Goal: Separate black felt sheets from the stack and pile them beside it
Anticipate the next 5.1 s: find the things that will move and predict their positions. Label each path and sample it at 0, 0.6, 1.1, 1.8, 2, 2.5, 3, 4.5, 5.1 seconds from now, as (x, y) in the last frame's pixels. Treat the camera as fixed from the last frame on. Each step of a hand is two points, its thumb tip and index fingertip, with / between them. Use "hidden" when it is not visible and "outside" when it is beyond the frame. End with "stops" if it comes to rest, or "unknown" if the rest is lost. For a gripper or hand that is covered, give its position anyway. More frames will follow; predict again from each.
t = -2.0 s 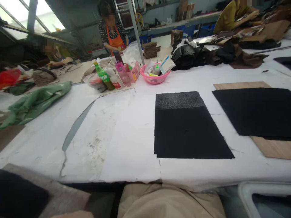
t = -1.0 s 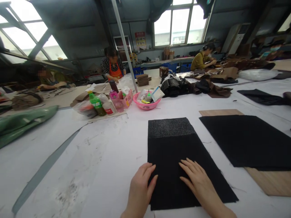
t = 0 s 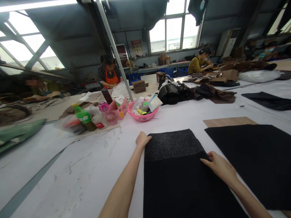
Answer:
black felt sheet: (184, 191) (187, 196) outside outside outside outside outside outside outside
grey speckled felt stack: (173, 145) (172, 145) (167, 157) (169, 169) (172, 166) (173, 168) stops
left hand: (150, 136)/(146, 137) (151, 141)/(149, 143) (145, 179)/(146, 171) outside outside outside outside (148, 211)/(148, 209) (147, 210)/(146, 212)
right hand: (203, 158)/(208, 160) (207, 163)/(207, 151) (211, 185)/(207, 165) (226, 209)/(217, 188) (230, 206)/(221, 185) outside outside (160, 207)/(159, 210) (190, 198)/(195, 194)

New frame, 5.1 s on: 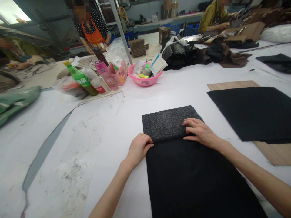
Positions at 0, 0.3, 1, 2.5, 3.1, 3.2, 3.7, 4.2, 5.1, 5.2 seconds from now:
black felt sheet: (190, 176) (192, 174) (187, 172) (187, 165) (188, 168) (188, 169) (192, 172) (193, 171) stops
left hand: (152, 145)/(151, 145) (152, 145)/(151, 145) (152, 145)/(152, 144) (147, 147)/(151, 144) (147, 149)/(151, 143) (145, 149)/(150, 143) (151, 148)/(155, 142) (152, 149)/(157, 142) (155, 149)/(161, 140) (156, 148)/(162, 139)
right hand: (185, 137)/(189, 135) (207, 123)/(212, 126) (160, 141)/(160, 142) (162, 141)/(156, 143) (161, 142)/(155, 142) (161, 142)/(155, 142) (161, 142)/(156, 143) (166, 140)/(162, 141) (171, 139)/(167, 140) (173, 138)/(169, 139)

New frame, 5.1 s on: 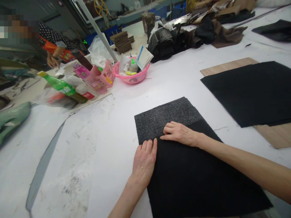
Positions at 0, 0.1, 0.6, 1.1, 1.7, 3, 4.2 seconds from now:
left hand: (150, 150)/(156, 139) (151, 149)/(157, 139) (153, 148)/(161, 138) (157, 146)/(164, 137) (161, 143)/(169, 134) (164, 142)/(174, 131) (173, 135)/(181, 128)
right hand: (166, 137)/(162, 139) (167, 136)/(163, 138) (171, 135)/(166, 137) (176, 133)/(171, 134) (181, 130)/(176, 132) (188, 128)/(182, 130) (194, 124)/(187, 126)

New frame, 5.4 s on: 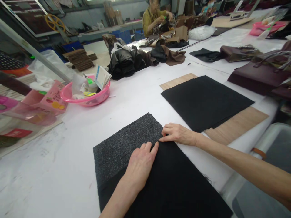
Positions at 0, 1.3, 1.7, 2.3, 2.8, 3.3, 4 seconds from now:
black felt sheet: (159, 189) (152, 187) (152, 186) (152, 186) (151, 186) (155, 191) (157, 194)
left hand: (148, 154)/(157, 143) (160, 150)/(160, 140) (161, 151)/(161, 140) (161, 151)/(162, 140) (162, 149)/(163, 138) (167, 151)/(165, 139) (138, 173)/(143, 159)
right hand: (165, 138)/(161, 141) (167, 137)/(163, 139) (169, 136)/(164, 137) (169, 136)/(165, 137) (170, 136)/(165, 137) (174, 137)/(167, 136) (176, 139)/(167, 137)

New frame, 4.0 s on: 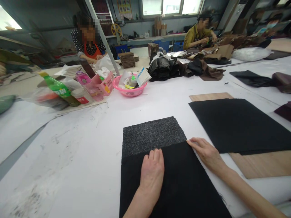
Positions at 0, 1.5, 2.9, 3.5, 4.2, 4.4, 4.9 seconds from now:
black felt sheet: (167, 185) (167, 192) (163, 183) stops
left hand: (156, 159)/(161, 151) (140, 178)/(145, 171) (156, 167)/(164, 157) (157, 168)/(164, 157) stops
right hand: (196, 147)/(187, 142) (167, 149)/(170, 153) (183, 141)/(181, 142) (182, 143)/(181, 144) (170, 147)/(173, 152) (169, 146)/(172, 151) (170, 145)/(171, 149)

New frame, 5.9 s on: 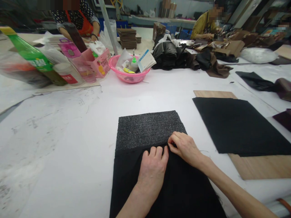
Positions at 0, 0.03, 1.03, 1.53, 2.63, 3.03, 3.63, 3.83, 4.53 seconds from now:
black felt sheet: (161, 182) (161, 182) (162, 182) (162, 182) (162, 183) (162, 183) (164, 184) (163, 187) (165, 196)
left hand: (163, 157)/(166, 147) (163, 157)/(166, 147) (162, 159)/(166, 148) (163, 160)/(166, 148) (160, 160)/(164, 150) (159, 161)/(164, 150) (142, 157)/(143, 150) (141, 157)/(139, 153) (134, 168)/(125, 172)
right hand: (171, 142)/(172, 144) (171, 142)/(172, 145) (169, 144)/(170, 149) (168, 142)/(170, 146) (166, 145)/(166, 148) (165, 144)/(166, 147) (170, 148)/(171, 145) (171, 149)/(173, 147) (188, 151)/(192, 152)

